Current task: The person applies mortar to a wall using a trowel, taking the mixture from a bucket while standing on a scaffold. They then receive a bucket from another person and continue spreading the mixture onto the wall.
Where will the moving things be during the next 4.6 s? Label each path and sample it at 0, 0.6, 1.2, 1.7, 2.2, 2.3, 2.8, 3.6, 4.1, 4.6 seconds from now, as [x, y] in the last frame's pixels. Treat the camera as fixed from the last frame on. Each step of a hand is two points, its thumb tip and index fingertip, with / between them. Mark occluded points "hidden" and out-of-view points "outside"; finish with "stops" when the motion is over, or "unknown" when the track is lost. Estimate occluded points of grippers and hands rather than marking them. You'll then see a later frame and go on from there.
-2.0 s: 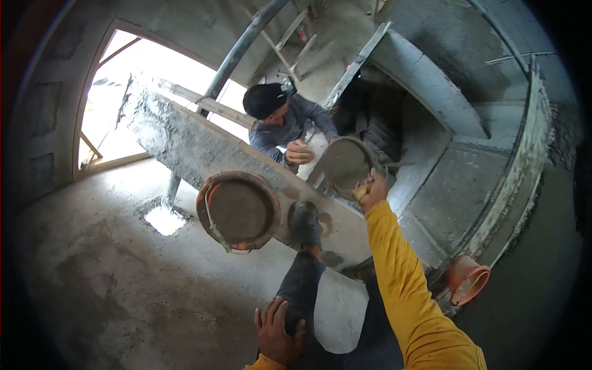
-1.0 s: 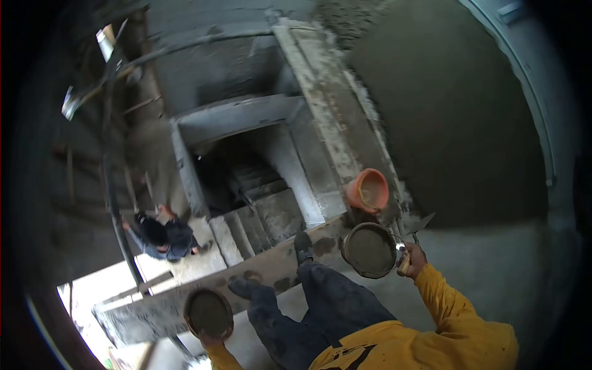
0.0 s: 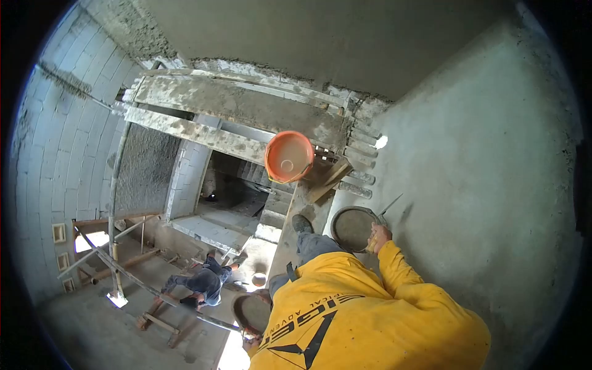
dark mortar bucket: [355, 229] [379, 197] [390, 149] [392, 102] [377, 85] [374, 86] [354, 73] [266, 50] [234, 47] [209, 52]
orange mortar-stained bucket: [253, 314] [252, 237] [258, 163] [268, 104] [269, 76] [268, 77] [236, 75] [167, 85] [140, 87] [132, 85]
wooden-handled trowel: [384, 214] [416, 174] [421, 118] [420, 73] [404, 59] [400, 60] [354, 39] [275, 18] [232, 25] [197, 35]
left hand: [246, 335]/[247, 337] [230, 256]/[231, 261] [235, 178]/[240, 180] [249, 117]/[252, 119] [256, 86]/[258, 87] [255, 87]/[255, 88] [227, 88]/[226, 83] [154, 99]/[155, 97] [135, 96]/[135, 96] [126, 94]/[126, 92]
right hand: [374, 222]/[374, 227] [408, 184]/[407, 190] [413, 119]/[416, 123] [413, 75]/[415, 79] [396, 62]/[392, 63] [393, 63]/[388, 64] [365, 46]/[360, 49] [269, 24]/[263, 23] [226, 26]/[225, 30] [200, 29]/[196, 31]

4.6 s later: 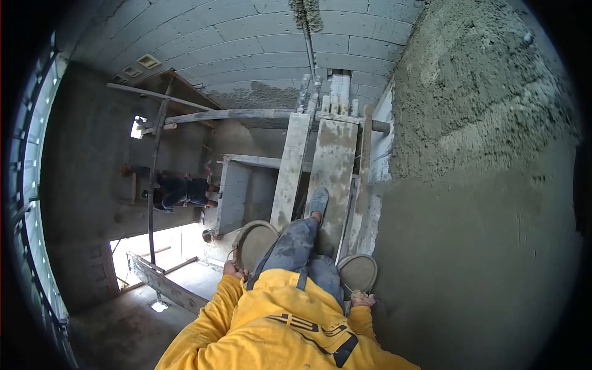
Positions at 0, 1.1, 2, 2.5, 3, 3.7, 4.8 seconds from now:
dark mortar bucket: [357, 274] [351, 174] [345, 153] stops
orange mortar-stained bucket: [256, 247] [275, 199] [282, 194] [281, 198] [287, 249] [309, 290] [304, 290]
wooden-handled trowel: [356, 296] [363, 167] [363, 145] [392, 195] [402, 191] [355, 191] [333, 135]
left hand: [234, 257]/[234, 259] [258, 203]/[258, 206] [272, 197]/[273, 199] [274, 205]/[278, 208] [280, 254]/[285, 256] [302, 299]/[307, 298] [402, 189]/[402, 201]
right hand: [371, 292]/[366, 291] [364, 160]/[359, 164] [358, 142]/[357, 146] [396, 213]/[398, 210] [412, 211]/[414, 208] [362, 199]/[365, 194] [351, 152]/[362, 146]

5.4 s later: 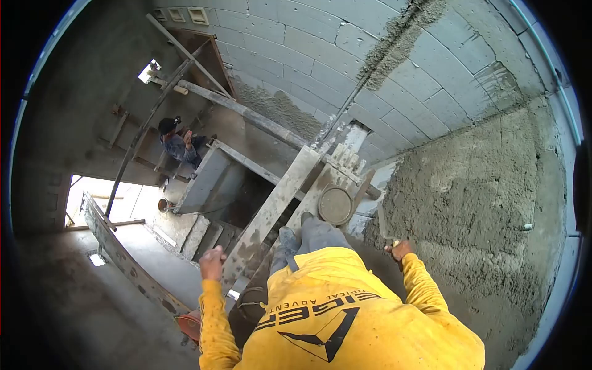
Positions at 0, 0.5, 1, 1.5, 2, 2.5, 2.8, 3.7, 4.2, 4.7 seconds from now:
wooden-handled trowel: [384, 228] [379, 210] [357, 143] [299, 129] [271, 167] [263, 181] [256, 176] [261, 162] [237, 136] [251, 174]
small red and white packet: hidden hidden hidden hidden hidden [246, 140] [251, 144] [276, 141] [280, 112] [297, 132]
left hand: [219, 249]/[222, 252] [247, 291]/[249, 290] [243, 253]/[245, 252] [302, 148]/[307, 154] [279, 163]/[284, 162] [275, 174]/[277, 174] [269, 170]/[269, 168] [279, 154]/[280, 156] [277, 127]/[271, 130] [299, 144]/[286, 148]
right hand: [386, 248]/[399, 248] [380, 229]/[389, 229] [370, 156]/[376, 156] [322, 129]/[318, 124] [285, 141]/[286, 144] [255, 135]/[260, 137] [249, 142]/[253, 141] [281, 144]/[273, 142] [281, 110]/[275, 106] [291, 123]/[292, 125]

